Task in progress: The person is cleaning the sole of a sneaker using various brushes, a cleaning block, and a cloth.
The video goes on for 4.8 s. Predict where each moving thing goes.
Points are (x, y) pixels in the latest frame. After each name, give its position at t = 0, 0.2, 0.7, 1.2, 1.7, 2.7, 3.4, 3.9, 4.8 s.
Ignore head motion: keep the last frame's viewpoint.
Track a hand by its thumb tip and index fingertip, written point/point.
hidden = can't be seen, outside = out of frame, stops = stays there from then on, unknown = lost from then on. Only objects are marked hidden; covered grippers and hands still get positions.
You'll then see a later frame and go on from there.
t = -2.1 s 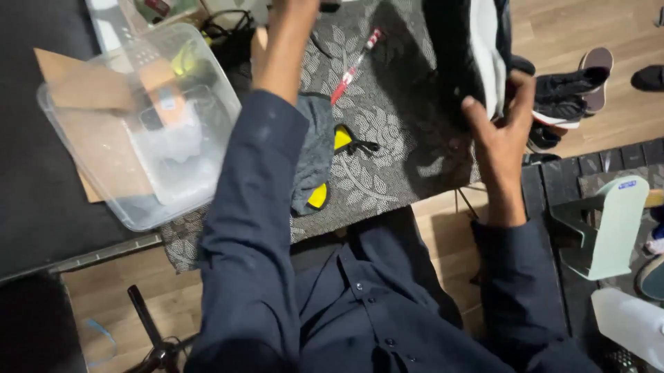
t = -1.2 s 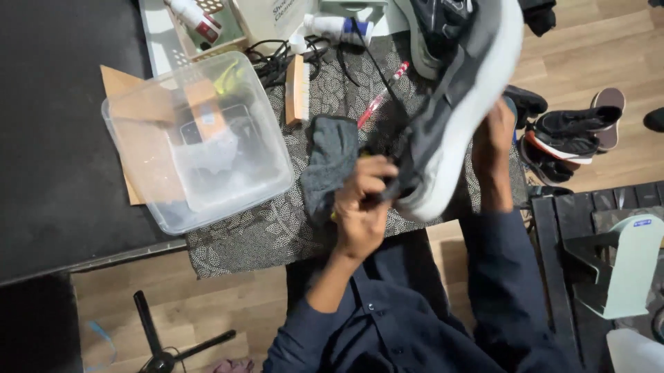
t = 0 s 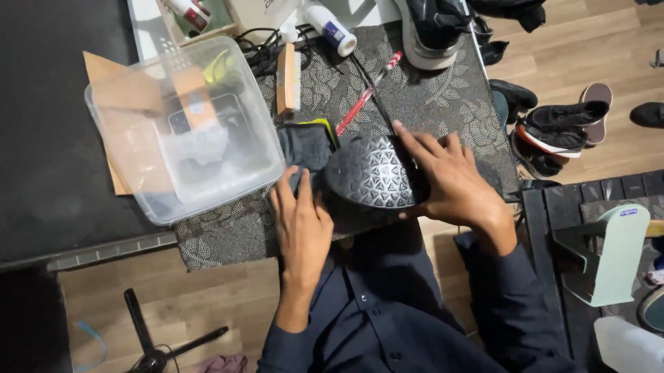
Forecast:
black sneaker with white midsole: (399, 174) (410, 155) (432, 129) (422, 152) (425, 151) (416, 152) (417, 149) (406, 152) (410, 153)
red and white toothbrush: (368, 93) (368, 93) (374, 85) (338, 122) (204, 233) (236, 167) (201, 165) (223, 186) (277, 204)
grey and yellow cloth: (308, 153) (309, 155) (302, 170) stops
left hand: (313, 203)/(309, 170) (328, 203)/(309, 175) (343, 135)/(340, 118) (326, 157)/(320, 171) (75, 280)/(147, 293) (246, 189)/(249, 193) (184, 219)/(199, 196) (262, 238)/(252, 217) (316, 232)/(310, 233)
right hand: (402, 222)/(396, 125) (410, 209)/(411, 116) (429, 180)/(458, 84) (401, 193)/(417, 108) (397, 185)/(412, 115) (405, 188)/(408, 116) (398, 180)/(416, 107) (387, 191)/(377, 153) (389, 188)/(379, 159)

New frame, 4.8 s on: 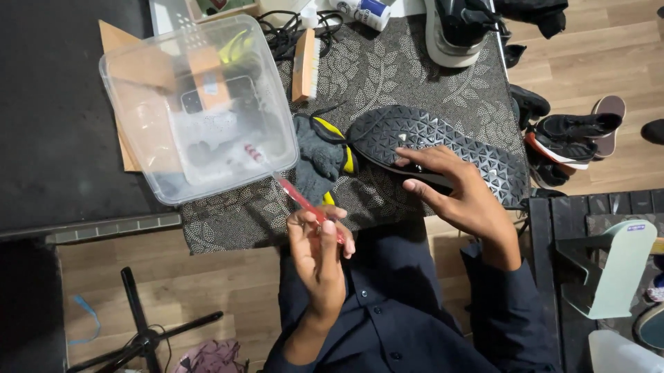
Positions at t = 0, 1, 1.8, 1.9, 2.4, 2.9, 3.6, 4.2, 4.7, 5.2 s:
red and white toothbrush: (293, 193) (420, 119) (442, 112) (448, 104) (436, 105) (403, 99) (334, 78) stops
wooden shoe brush: (305, 65) (305, 65) (340, 64) (349, 71) (454, 166) (423, 180) (437, 173) (303, 177) (240, 128) (226, 114)
left hand: (327, 225)/(320, 226) (354, 127)/(364, 121) (350, 92)/(332, 66) (362, 96)/(327, 67) (409, 145)/(420, 137) (408, 94)/(413, 105) (394, 99)/(398, 91) (308, 194)/(318, 136) (253, 150)/(235, 120) (236, 133)/(220, 108)
right hand: (404, 186)/(395, 156) (429, 156)/(417, 144) (442, 138)/(458, 97) (445, 135)/(455, 101) (438, 157)/(445, 113) (397, 178)/(394, 160) (441, 168)/(418, 135) (404, 201)/(358, 189) (376, 203)/(353, 200) (371, 205)/(354, 199)

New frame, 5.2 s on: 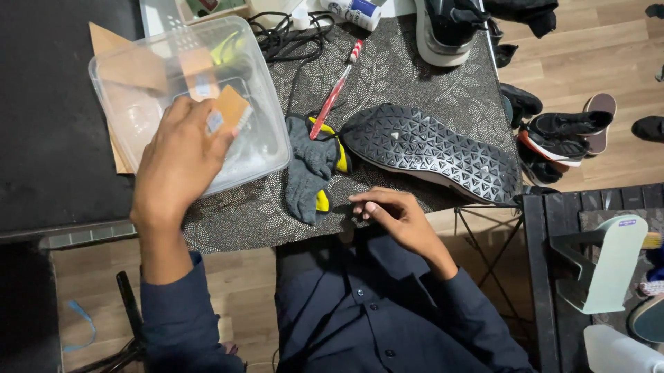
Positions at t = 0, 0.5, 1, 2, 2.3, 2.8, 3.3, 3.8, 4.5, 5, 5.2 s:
black sneaker with white midsole: (430, 150) (430, 150) (430, 150) (415, 148) (410, 145) (411, 145) (432, 149) (423, 150) (424, 143) (418, 141) (426, 138)
wooden shoe brush: (220, 116) (193, 102) (362, 98) (422, 141) (434, 152) (424, 115) (468, 150) (407, 143) (498, 157) (426, 138) (475, 153)
left hand: (230, 136)/(214, 111) (196, 125)/(178, 70) (357, 112)/(364, 92) (409, 177)/(381, 103) (410, 179)/(389, 98) (402, 182)/(397, 105) (400, 184)/(395, 106) (394, 184)/(395, 107) (401, 177)/(393, 101) stops
right hand: (366, 205)/(349, 199) (366, 209)/(351, 203) (384, 224)/(374, 225) (413, 164)/(402, 124) (428, 175)/(421, 137) (415, 133)/(417, 102) (455, 173)/(456, 135) (405, 164)/(398, 128) (481, 155)/(505, 131) (409, 149)/(428, 117) (450, 167)/(472, 134)

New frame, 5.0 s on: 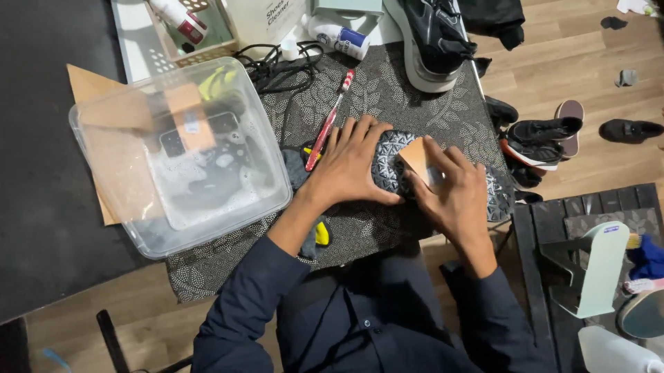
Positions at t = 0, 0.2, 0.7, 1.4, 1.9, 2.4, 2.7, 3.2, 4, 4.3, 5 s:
wooden shoe brush: (423, 164) (472, 177) (495, 175) (476, 191) (459, 155) (478, 193) (506, 170) (425, 172) (444, 146) (425, 177) (479, 178)
right hand: (407, 175)/(424, 143) (449, 191)/(467, 158) (479, 175)/(496, 152) (457, 201)/(477, 168) (441, 159)/(464, 138) (457, 207)/(475, 176) (481, 179)/(508, 150) (412, 186)/(425, 156) (425, 153)/(446, 131) (411, 190)/(426, 160) (467, 190)/(482, 161)

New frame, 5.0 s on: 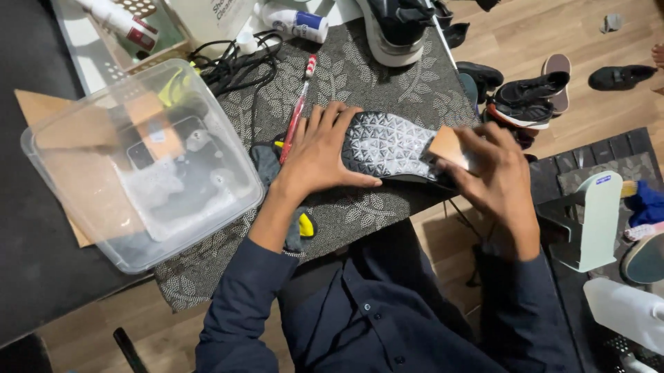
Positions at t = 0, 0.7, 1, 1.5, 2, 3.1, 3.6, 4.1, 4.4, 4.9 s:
wooden shoe brush: (454, 149) (455, 149) (492, 183) (445, 158) (472, 138) (382, 142) (395, 116) (390, 145) (410, 148) (372, 108)
left hand: (380, 186)/(359, 111) (380, 187)/(360, 111) (380, 187)/(361, 111) (382, 187)/(362, 110) (381, 185)/(360, 110) (374, 184)/(360, 113) (371, 184)/(353, 108) (368, 185)/(352, 113) stops
right hand: (443, 164)/(455, 131) (438, 160)/(458, 128) (463, 191)/(482, 161) (432, 167)/(449, 140) (447, 145)/(477, 117) (373, 160)/(384, 127) (392, 137)/(388, 102) (391, 164)/(385, 132) (410, 172)/(399, 139) (373, 125)/(365, 95)

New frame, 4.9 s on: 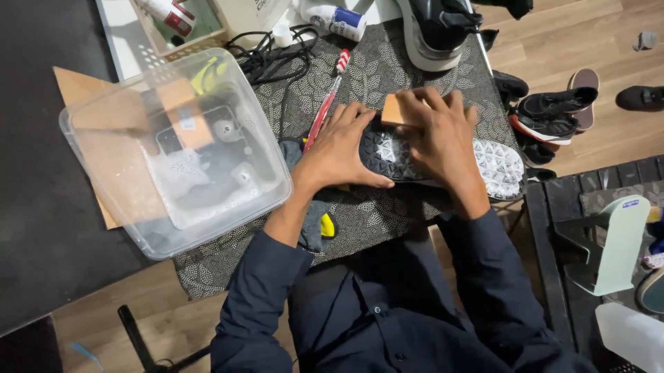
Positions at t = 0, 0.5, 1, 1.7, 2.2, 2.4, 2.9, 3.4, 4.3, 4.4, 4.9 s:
black sneaker with white midsole: (431, 153) (434, 151) (437, 156) (435, 153) (436, 151) (435, 150) (435, 147) (442, 146) (449, 111) (449, 113) (451, 118)
wooden shoe brush: (405, 112) (415, 177) (399, 141) (404, 163) (412, 121) (396, 133) (450, 162) (530, 129) (425, 153) (427, 149) (428, 165)
left hand: (389, 187)/(378, 116) (379, 187)/(380, 113) (387, 190)/(377, 104) (379, 185)/(372, 80) (392, 184)/(365, 79) (383, 182)/(360, 76) (392, 181)/(380, 86) (392, 183)/(397, 87) (431, 186)/(442, 137) (455, 186)/(443, 134) (480, 189)/(436, 147)
right hand: (403, 129)/(399, 98) (411, 196)/(402, 162) (396, 160)/(386, 129) (401, 183)/(393, 151) (409, 144)/(402, 110) (400, 161)/(389, 124) (454, 185)/(445, 146) (517, 149)/(547, 101) (458, 148)/(473, 106) (528, 99)/(530, 69) (529, 84)/(522, 53)

